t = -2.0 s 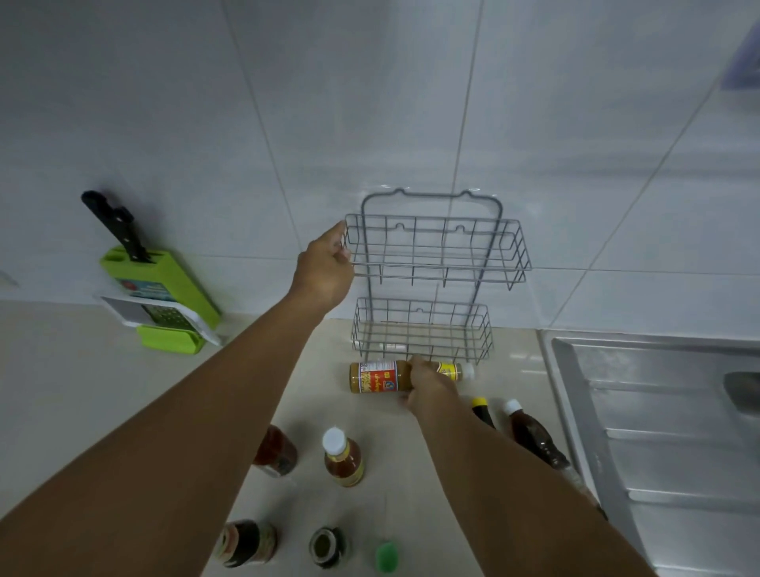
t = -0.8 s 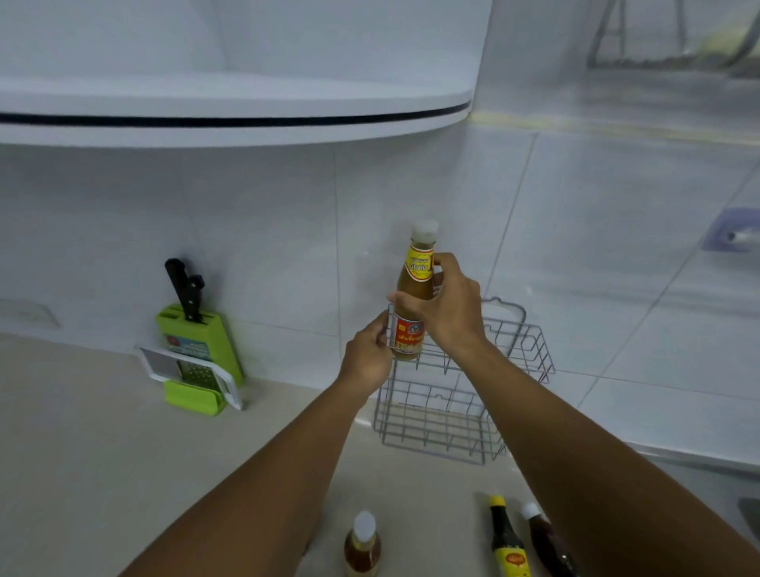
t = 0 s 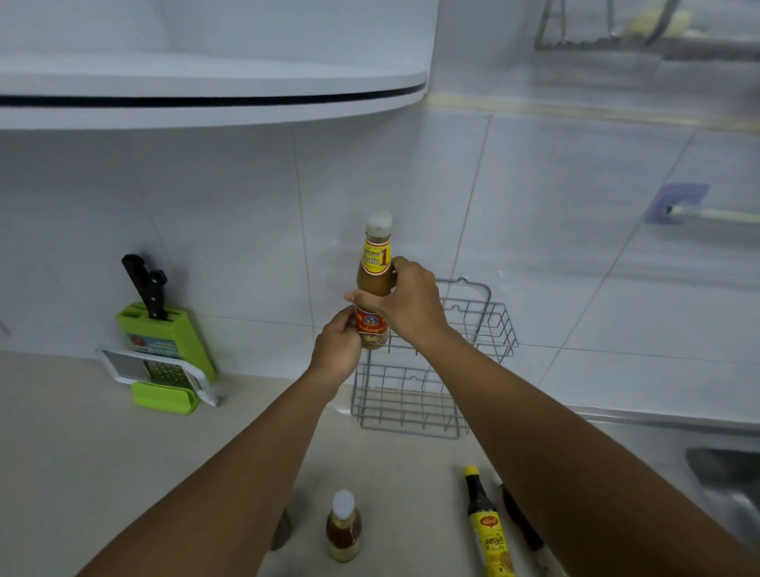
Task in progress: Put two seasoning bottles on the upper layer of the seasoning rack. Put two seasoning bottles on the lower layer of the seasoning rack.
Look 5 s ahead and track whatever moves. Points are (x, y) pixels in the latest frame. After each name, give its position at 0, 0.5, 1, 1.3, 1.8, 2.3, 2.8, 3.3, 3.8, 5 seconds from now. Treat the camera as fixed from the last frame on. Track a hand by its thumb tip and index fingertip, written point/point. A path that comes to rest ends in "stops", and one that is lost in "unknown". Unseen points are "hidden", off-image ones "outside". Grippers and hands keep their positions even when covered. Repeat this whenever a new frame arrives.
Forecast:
Maggi bottle with yellow cap: (488, 531) (488, 531) (492, 543) (494, 541) (499, 326) (427, 287) (423, 307) (414, 308) (406, 302) (406, 302)
brown fish sauce bottle with white cap: (525, 532) (525, 532) (532, 530) (540, 532) (539, 330) (459, 286) (446, 303) (441, 303) (442, 296) (442, 296)
red sauce bottle with gold cap: (281, 529) (281, 529) (281, 529) (281, 529) (281, 529) (281, 529) (281, 529) (281, 529) (281, 529) (219, 466)
left hand: (348, 321)/(350, 306) (464, 415)/(458, 425) (508, 534)/(471, 514) (509, 530)/(482, 510) (520, 327)/(492, 285) (441, 300)/(427, 264) (435, 274)/(425, 253) (422, 273)/(417, 237) (306, 352)/(333, 338) (243, 495)/(255, 473)
right hand: (347, 293)/(380, 271) (498, 368)/(499, 370) (520, 547)/(544, 517) (532, 548)/(547, 520) (525, 328)/(544, 306) (455, 298)/(466, 269) (443, 317)/(449, 284) (439, 318)/(446, 279) (420, 353)/(412, 335) (207, 416)/(260, 399)

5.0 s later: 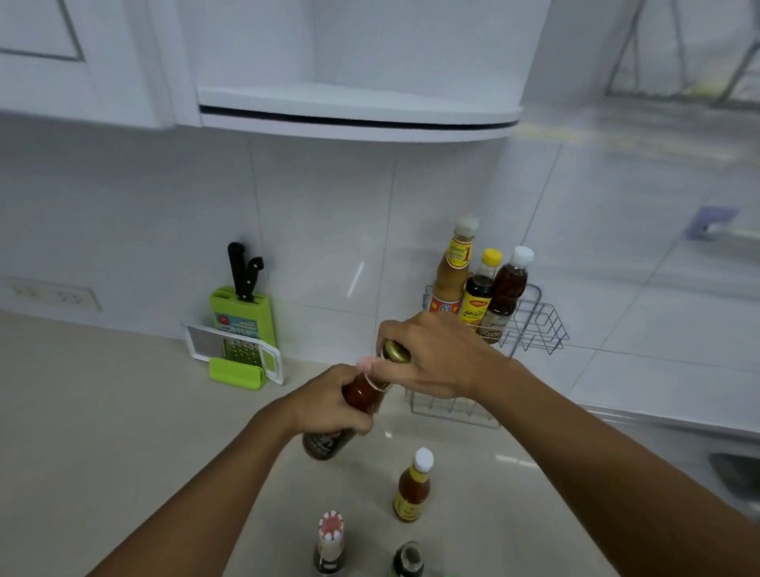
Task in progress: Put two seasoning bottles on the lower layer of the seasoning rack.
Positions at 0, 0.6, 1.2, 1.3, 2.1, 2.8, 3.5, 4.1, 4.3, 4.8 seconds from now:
red sauce bottle with gold cap: (359, 399) (398, 387) (463, 351) (462, 352) (440, 364) (426, 365) stops
small chili sauce bottle with yellow label and white cap: (413, 487) (413, 487) (413, 487) (413, 487) (413, 487) (413, 487) (415, 484) (473, 424) (491, 393) (501, 388)
left hand: (366, 428)/(373, 413) (426, 407)/(423, 396) (482, 377)/(465, 332) (470, 386)/(457, 327) (409, 389)/(408, 390) (407, 391)/(408, 391) (384, 438)/(398, 416) (501, 478)/(513, 448) (497, 426)/(498, 389) (520, 426)/(518, 387)
right hand: (366, 352)/(388, 350) (443, 289)/(430, 316) (457, 337)/(458, 332) (457, 357)/(462, 343) (434, 368)/(445, 355) (422, 359)/(433, 348) (421, 477)/(414, 457) (534, 358)/(532, 371) (550, 360)/(542, 377) (557, 348)/(538, 363)

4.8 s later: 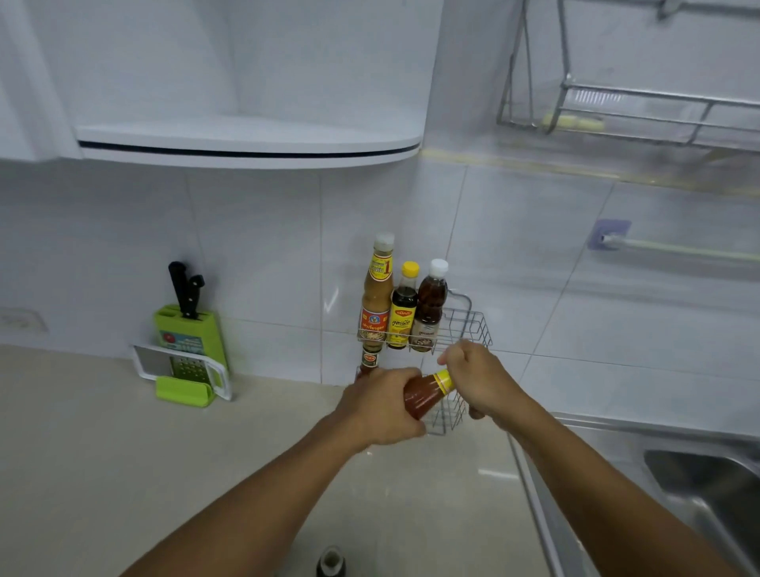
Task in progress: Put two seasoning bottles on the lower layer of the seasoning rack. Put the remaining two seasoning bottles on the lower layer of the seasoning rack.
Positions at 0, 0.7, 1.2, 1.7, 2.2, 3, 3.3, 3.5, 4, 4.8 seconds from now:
small chili sauce bottle with yellow label and white cap: (419, 395) (419, 382) (401, 385) (391, 390) stops
small dark bottle with green label: (331, 564) (331, 564) (331, 564) (331, 564) (331, 564) (329, 572) (352, 576) (363, 558) (360, 550) (404, 511)
green bottle cap: outside outside outside outside outside outside (384, 551) (396, 530) (401, 501) (435, 460)
left hand: (419, 428)/(421, 391) (359, 410)/(347, 386) (363, 405)/(366, 401) (359, 409)/(364, 398) (351, 416)/(361, 405) outside/(336, 570) outside/(364, 557) outside/(378, 548) (368, 562)/(390, 558) (430, 537)/(429, 517)
right hand: (454, 353)/(441, 368) (418, 378)/(426, 367) (391, 380)/(402, 373) (380, 382)/(391, 376) (390, 394)/(405, 362) outside outside/(385, 532) (399, 553)/(387, 517) (408, 510)/(387, 486) (434, 441)/(412, 447)

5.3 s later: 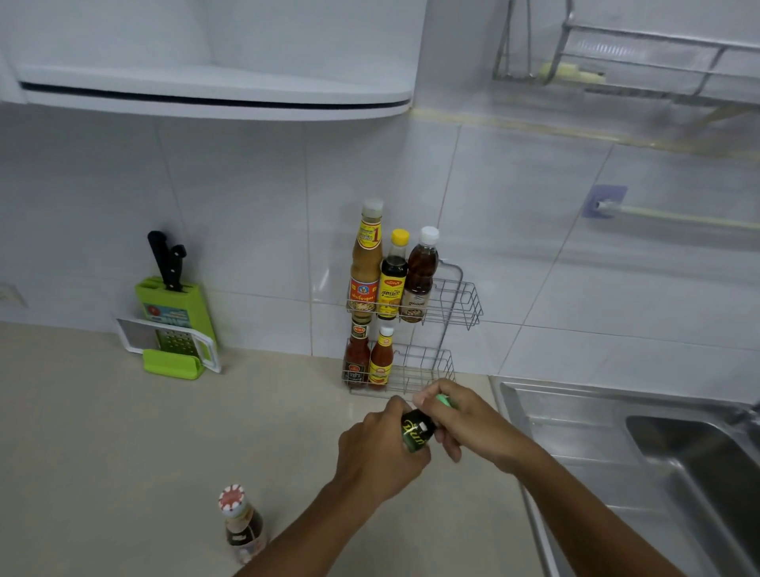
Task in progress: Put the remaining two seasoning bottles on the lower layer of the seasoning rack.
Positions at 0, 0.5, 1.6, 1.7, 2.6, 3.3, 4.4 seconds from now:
small dark bottle with green label: (414, 431) (427, 353) (402, 370) stops
green bottle cap: (443, 402) (451, 349) (408, 351) stops
dark sauce bottle with red and white cap: (242, 526) (242, 526) hidden hidden (233, 506) (352, 424) (443, 365)
left hand: (429, 444)/(411, 411) (368, 388)/(356, 367) (348, 376)/(338, 365) (334, 373)/(330, 362) (254, 546)/(264, 507) (348, 459)/(351, 425) (387, 399)/(368, 369)
right hand: (416, 393)/(421, 410) (433, 343)/(442, 346) (399, 367)/(413, 342) (403, 363)/(423, 337) (236, 491)/(243, 475) (393, 369)/(383, 385) (447, 363)/(448, 356)

